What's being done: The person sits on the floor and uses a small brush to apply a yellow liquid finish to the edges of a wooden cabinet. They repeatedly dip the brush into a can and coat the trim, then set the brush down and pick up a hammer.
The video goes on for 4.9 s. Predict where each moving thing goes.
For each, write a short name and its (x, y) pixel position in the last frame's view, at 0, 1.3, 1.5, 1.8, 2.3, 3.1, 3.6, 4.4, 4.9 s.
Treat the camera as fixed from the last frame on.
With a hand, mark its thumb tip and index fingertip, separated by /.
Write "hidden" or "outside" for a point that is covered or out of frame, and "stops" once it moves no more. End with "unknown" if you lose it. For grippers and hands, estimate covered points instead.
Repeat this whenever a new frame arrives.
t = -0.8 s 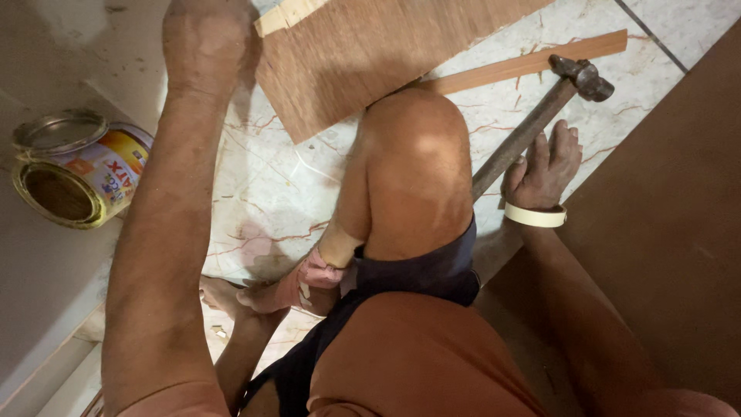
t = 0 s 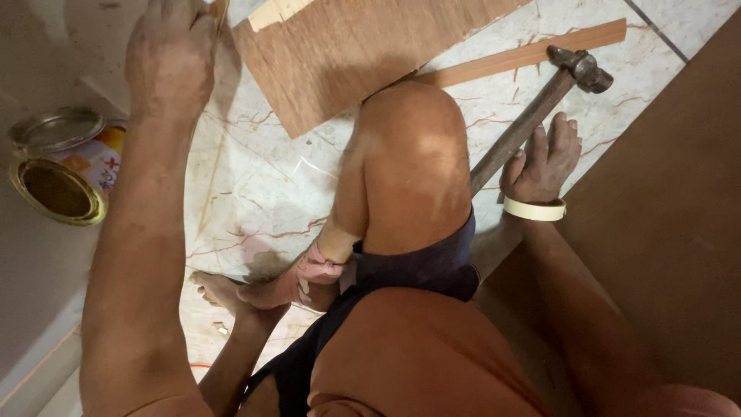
small flat brush (glue spreader): hidden hidden hidden hidden hidden outside (212, 8) outside outside
left hand: (201, 35)/(201, 35) (183, 151)/(186, 141) (190, 98)/(190, 96) (208, 31)/(212, 18) outside outside outside outside outside

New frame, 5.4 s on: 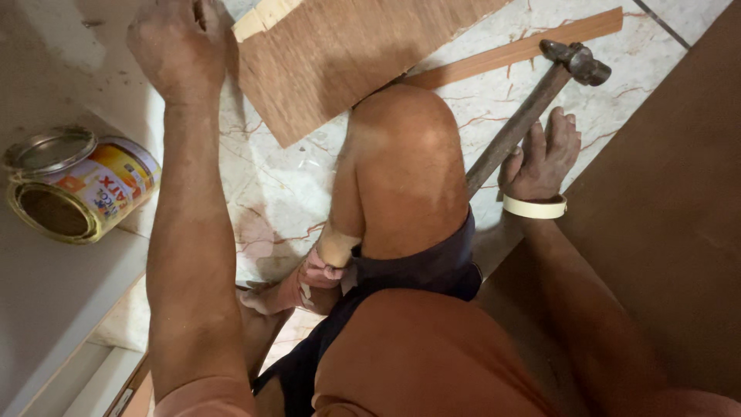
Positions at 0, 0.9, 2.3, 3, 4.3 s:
small flat brush (glue spreader): (200, 15) (202, 30) hidden (22, 224) (9, 230)
left hand: (198, 6)/(196, 13) (194, 46)/(190, 49) (190, 163)/(192, 174) (55, 217)/(36, 211) unknown
right hand: (517, 147)/(536, 120) (519, 147)/(537, 120) (534, 129)/(552, 101) (519, 127)/(541, 91) (291, 164)/(286, 134)

